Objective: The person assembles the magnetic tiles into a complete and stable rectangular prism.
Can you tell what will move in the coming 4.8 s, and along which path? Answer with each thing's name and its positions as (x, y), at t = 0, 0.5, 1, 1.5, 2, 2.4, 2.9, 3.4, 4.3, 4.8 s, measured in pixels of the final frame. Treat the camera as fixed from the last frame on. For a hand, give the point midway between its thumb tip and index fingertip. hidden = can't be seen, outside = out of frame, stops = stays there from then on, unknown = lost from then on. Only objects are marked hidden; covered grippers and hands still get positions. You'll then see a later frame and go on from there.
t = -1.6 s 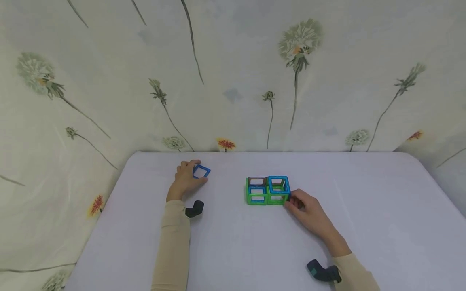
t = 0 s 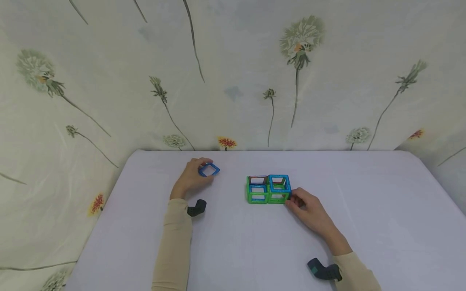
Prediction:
blue square magnetic tile: (209, 170) (217, 169) (225, 167) (234, 166) (241, 168) (248, 170) (253, 174) (256, 177) (257, 179) (257, 181)
left hand: (222, 169) (230, 170) (237, 168) (244, 169) (251, 169) (257, 171) (262, 172) (266, 177) (267, 182) (268, 183)

